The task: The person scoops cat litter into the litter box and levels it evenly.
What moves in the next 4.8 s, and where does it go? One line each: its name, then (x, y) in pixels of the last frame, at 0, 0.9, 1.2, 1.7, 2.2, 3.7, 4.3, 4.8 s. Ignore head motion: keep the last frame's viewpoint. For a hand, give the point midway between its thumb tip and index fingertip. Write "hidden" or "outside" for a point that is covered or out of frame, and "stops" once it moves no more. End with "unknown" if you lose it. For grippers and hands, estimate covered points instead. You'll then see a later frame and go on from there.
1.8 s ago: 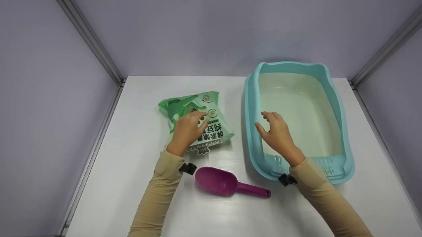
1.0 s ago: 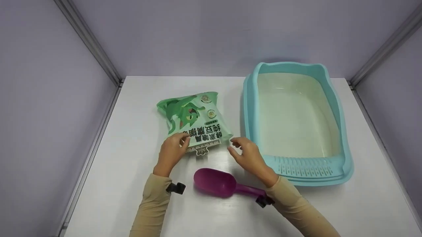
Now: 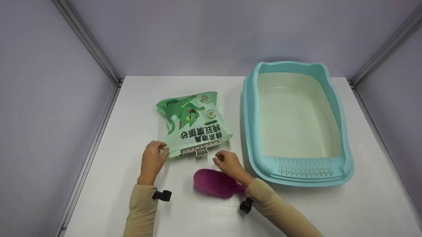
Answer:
long metal bag clip: (200, 148) (200, 148) (200, 148) (201, 148) (200, 148) (202, 152) (200, 152) (193, 157)
left hand: (169, 147) (167, 156) stops
right hand: (215, 157) (209, 154) (208, 154) (203, 153) (203, 153) (208, 155) (205, 155) (199, 160)

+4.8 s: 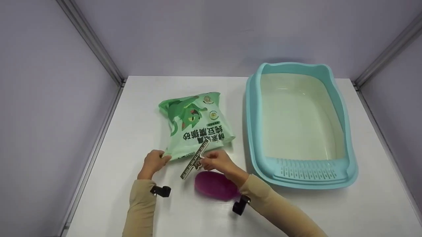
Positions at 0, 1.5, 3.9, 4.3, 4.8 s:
long metal bag clip: (196, 159) (178, 189) stops
right hand: (201, 161) (184, 187) (182, 185) (181, 179) (182, 168)

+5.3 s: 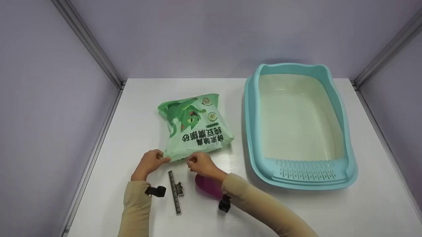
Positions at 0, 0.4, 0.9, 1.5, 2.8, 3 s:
left hand: (168, 159) (167, 155) (172, 152) (185, 150) (192, 150) (192, 150)
right hand: (188, 162) (196, 157) (203, 154) (206, 154) (213, 155) (215, 156)

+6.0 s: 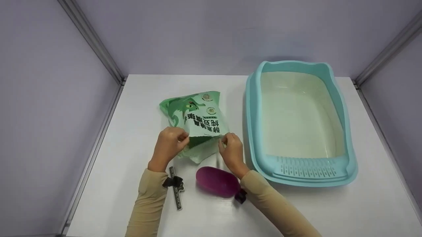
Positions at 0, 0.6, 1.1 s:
left hand: (188, 136) (193, 132) (197, 132)
right hand: (222, 140) (218, 147) (221, 152)

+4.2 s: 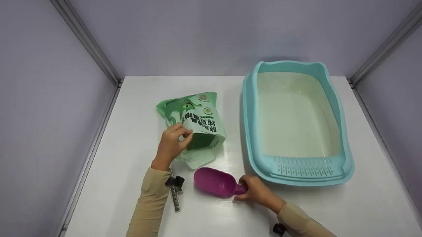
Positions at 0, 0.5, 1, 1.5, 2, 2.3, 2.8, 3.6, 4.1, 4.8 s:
purple plastic scoop: (226, 186) (226, 185) (224, 186) (223, 182) (221, 170) (220, 166) (218, 163) (215, 161) (209, 158) (204, 150)
right hand: (237, 190) (246, 192) (244, 192) (244, 190) (238, 186) (235, 182) (230, 179) (226, 174) (219, 171) (213, 164)

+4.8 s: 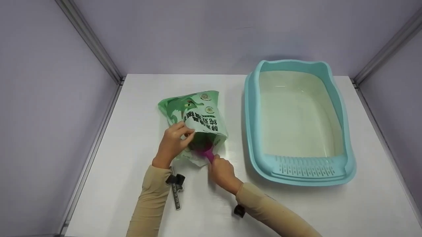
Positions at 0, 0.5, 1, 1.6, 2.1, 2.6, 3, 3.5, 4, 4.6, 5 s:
purple plastic scoop: (206, 149) (207, 153) (209, 152) (213, 155) (215, 158) (217, 162) (218, 165) (222, 167) (226, 168) (232, 163) (233, 159)
right hand: (214, 163) (219, 169) (218, 169) (224, 171) (227, 174) (232, 178) (235, 180) (241, 183) (246, 183) (251, 178) (254, 174)

